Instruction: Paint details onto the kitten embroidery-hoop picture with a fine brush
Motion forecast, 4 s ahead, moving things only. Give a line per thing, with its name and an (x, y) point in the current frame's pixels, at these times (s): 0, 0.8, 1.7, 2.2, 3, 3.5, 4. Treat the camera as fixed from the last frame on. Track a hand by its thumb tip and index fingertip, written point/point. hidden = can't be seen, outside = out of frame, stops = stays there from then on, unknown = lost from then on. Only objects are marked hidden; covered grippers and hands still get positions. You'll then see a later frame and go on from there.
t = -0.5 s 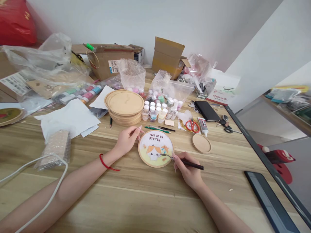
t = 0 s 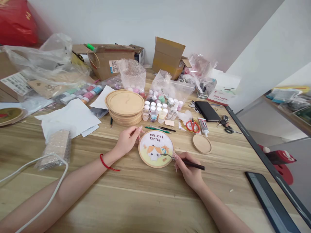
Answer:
black-handled fine painting tool: (186, 162) (188, 162) (179, 153) stops
left hand: (142, 128)/(143, 133) (142, 128)/(143, 134) (142, 133)/(143, 131) (144, 171)/(149, 131) (148, 168)/(150, 129) (148, 165)/(150, 126) (148, 166)/(150, 126)
right hand: (175, 157)/(177, 164) (177, 156)/(179, 164) (186, 150)/(178, 140) (165, 173)/(176, 139) (163, 168)/(175, 137) (166, 166)/(183, 137) (164, 166)/(178, 137)

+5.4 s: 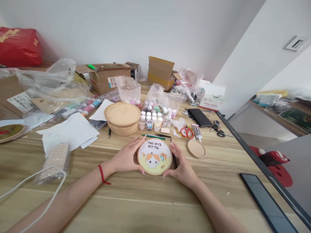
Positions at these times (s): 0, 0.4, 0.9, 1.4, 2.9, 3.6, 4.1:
left hand: (145, 175)/(146, 137) (145, 176)/(146, 137) (146, 176)/(148, 137) (146, 176)/(148, 137) (148, 176)/(152, 144) (147, 175)/(140, 138) (146, 174)/(141, 140)

